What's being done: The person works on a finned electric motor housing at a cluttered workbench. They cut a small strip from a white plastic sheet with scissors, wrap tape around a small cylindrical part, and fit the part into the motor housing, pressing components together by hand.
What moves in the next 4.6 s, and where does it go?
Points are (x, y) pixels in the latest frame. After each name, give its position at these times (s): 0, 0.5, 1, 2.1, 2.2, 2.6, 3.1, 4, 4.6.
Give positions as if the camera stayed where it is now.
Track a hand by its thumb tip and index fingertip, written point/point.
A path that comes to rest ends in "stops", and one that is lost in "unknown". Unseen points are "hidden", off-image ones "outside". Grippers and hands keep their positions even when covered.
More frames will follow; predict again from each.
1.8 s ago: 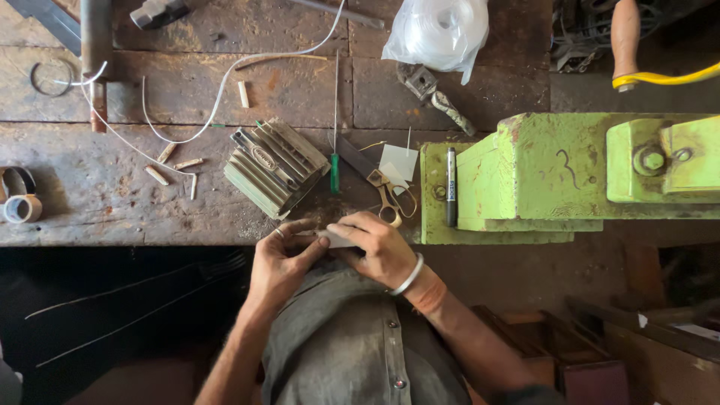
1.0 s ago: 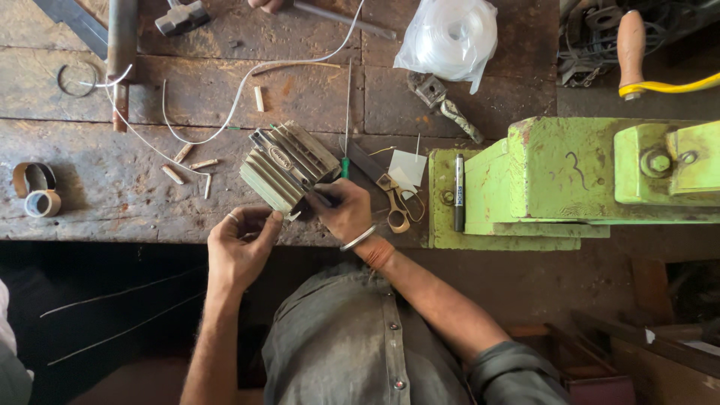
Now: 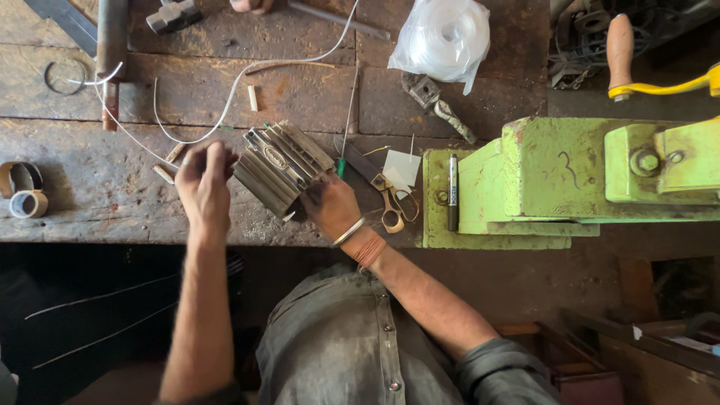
white plastic strip: hidden hidden hidden hidden hidden hidden hidden (320, 198) (362, 281)
left hand: (218, 123)/(221, 120) (299, 145)/(302, 135) (292, 139)/(299, 137) (281, 147)/(275, 143) (290, 145)/(286, 144) (295, 140)/(292, 134) (283, 146)/(275, 148) (234, 124)/(264, 110) (364, 269)/(371, 254)
right hand: (290, 186)/(295, 183) (288, 196)/(283, 172) (294, 184)/(288, 173) (298, 189)/(297, 173) (296, 188)/(300, 176) (294, 188)/(294, 175) (295, 187)/(297, 184) (324, 195)/(321, 204) (382, 267)/(375, 255)

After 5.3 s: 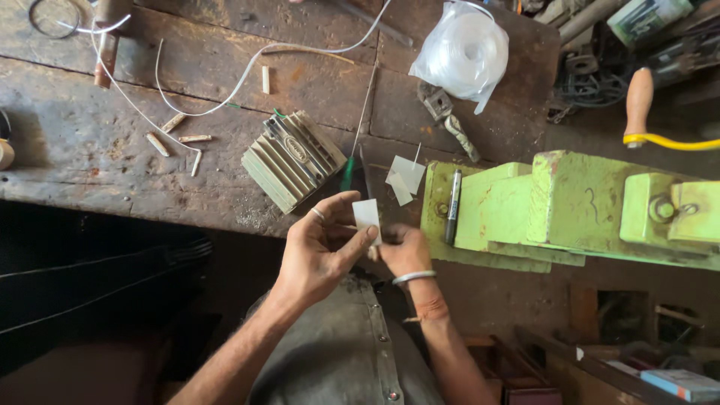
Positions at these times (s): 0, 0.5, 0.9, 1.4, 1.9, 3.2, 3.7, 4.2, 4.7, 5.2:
white plastic strip: (367, 220) (408, 190) (438, 202) (440, 204) (437, 209) (424, 216) (419, 219) (402, 220) (391, 228) (403, 212)
brass-handled scissors: (376, 223) (410, 268) (418, 284) (417, 281) (411, 284) (406, 276) (407, 270) (410, 259) (419, 261) (412, 272)
left hand: (369, 232)/(357, 196) (410, 207)/(414, 191) (438, 218)/(441, 205) (440, 222)/(440, 206) (436, 228)/(436, 213) (423, 232)/(424, 219) (418, 236)/(420, 222) (402, 226)/(408, 215) (395, 227)/(404, 209) (409, 220)/(408, 197)
right hand: (369, 238)/(374, 237) (382, 317)/(390, 308) (381, 327)/(392, 319) (380, 320)/(390, 321) (375, 316)/(388, 327) (371, 300)/(382, 319) (373, 294)/(383, 312) (380, 279)/(383, 293) (397, 289)/(389, 294) (385, 301)/(384, 305)

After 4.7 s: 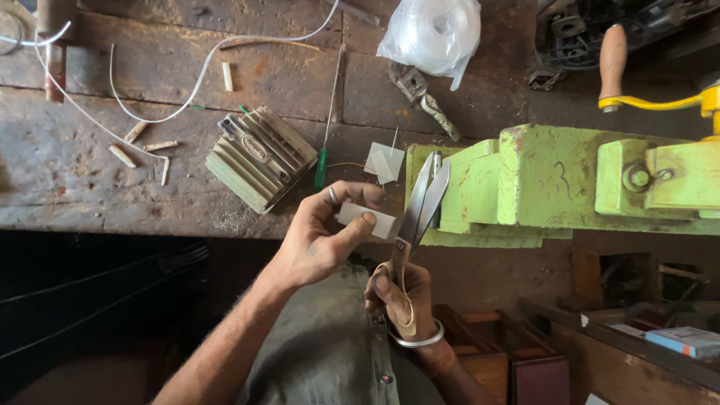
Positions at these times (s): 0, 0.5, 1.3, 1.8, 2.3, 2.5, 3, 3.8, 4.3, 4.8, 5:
white plastic strip: (367, 220) (377, 202) (397, 186) (403, 184) (406, 189) (404, 189) (401, 187) (403, 194) (404, 199) (401, 204) (401, 211)
brass-handled scissors: (401, 251) (394, 263) (388, 271) (392, 269) (393, 267) (393, 266) (392, 265) (391, 266) (393, 261) (394, 257) (396, 254)
left hand: (370, 218)/(379, 199) (383, 211)/(382, 186) (394, 203)/(398, 186) (402, 202)/(401, 187) (403, 205)/(404, 188) (402, 205)/(405, 187) (400, 205)/(402, 189) (401, 211)/(405, 195) (403, 215)/(405, 199) (401, 219)/(404, 205) (400, 226)/(401, 212)
right hand: (381, 281)/(375, 286) (369, 295)/(370, 298) (361, 309)/(367, 304) (364, 307)/(370, 300) (364, 301)/(376, 309) (364, 298)/(376, 307) (362, 292)/(375, 305) (361, 290)/(376, 305) (363, 286)/(376, 300) (365, 280)/(376, 294) (366, 275)/(373, 288)

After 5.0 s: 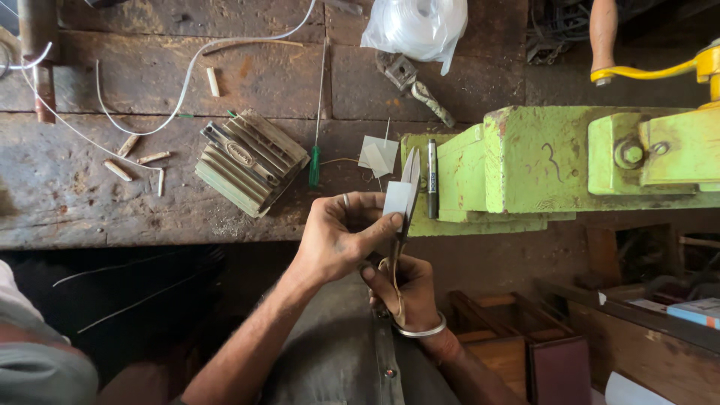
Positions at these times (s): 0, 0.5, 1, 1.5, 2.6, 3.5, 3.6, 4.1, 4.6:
white plastic strip: (395, 205) (363, 190) (348, 189) (349, 223) (369, 212) (378, 214) stops
brass-handled scissors: (395, 247) (381, 231) (385, 212) (368, 193) stops
left hand: (394, 220)/(396, 205) (376, 202)/(372, 174) (334, 181)/(357, 171) (338, 231)/(339, 225) outside outside outside outside outside
right hand: (366, 271)/(375, 283) (364, 259)/(381, 269) (372, 239)/(397, 242) (376, 229)/(376, 201) (364, 212)/(368, 202) (370, 209)/(376, 205) (369, 208)/(375, 204) (364, 209)/(370, 201) (363, 206)/(369, 199)

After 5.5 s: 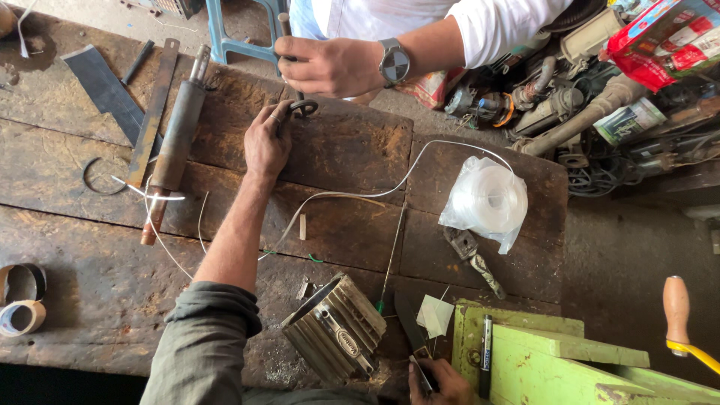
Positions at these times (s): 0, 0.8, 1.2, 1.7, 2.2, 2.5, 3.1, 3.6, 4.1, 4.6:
white plastic strip: (421, 373) (420, 374) (420, 373) (420, 373) (420, 374) (420, 374) (420, 372) (426, 367) outside outside
left hand: (291, 113)/(293, 93) (290, 110)/(291, 93) (290, 110)/(291, 95) (293, 109)/(290, 94) (295, 107)/(291, 92) (301, 122)/(306, 109) (294, 131)/(300, 107) (246, 175)/(243, 159) outside/(401, 399) outside
right hand: (410, 362)/(416, 357) (409, 359)/(415, 356) (408, 358)/(415, 354) (408, 359)/(414, 355) (409, 360)/(415, 357) (409, 360)/(415, 356) (411, 363)/(417, 359) (422, 364)/(429, 357) outside/(418, 404) outside

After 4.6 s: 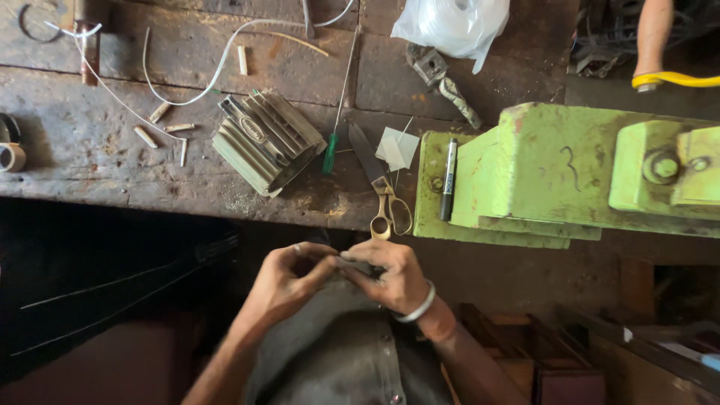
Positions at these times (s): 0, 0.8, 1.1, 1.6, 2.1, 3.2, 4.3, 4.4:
white plastic strip: (356, 264) (306, 174) (305, 177) hidden hidden hidden hidden hidden
finned motor housing: (269, 143) (268, 142) (270, 141) (270, 143) (271, 144) (269, 142) (304, 174) (306, 175)
left hand: (332, 262)/(334, 256) (257, 122)/(261, 121) (259, 124)/(264, 123) (256, 126)/(264, 118) (257, 124)/(265, 121) (252, 118)/(263, 110) (319, 206)/(279, 200) (319, 208)/(279, 203)
right hand: (343, 272)/(345, 250) (291, 164)/(300, 156) (293, 168)/(298, 166) (296, 173)/(299, 169) (297, 175)/(298, 164) (292, 170)/(295, 160) (374, 188)/(338, 173) (374, 189)/(342, 175)

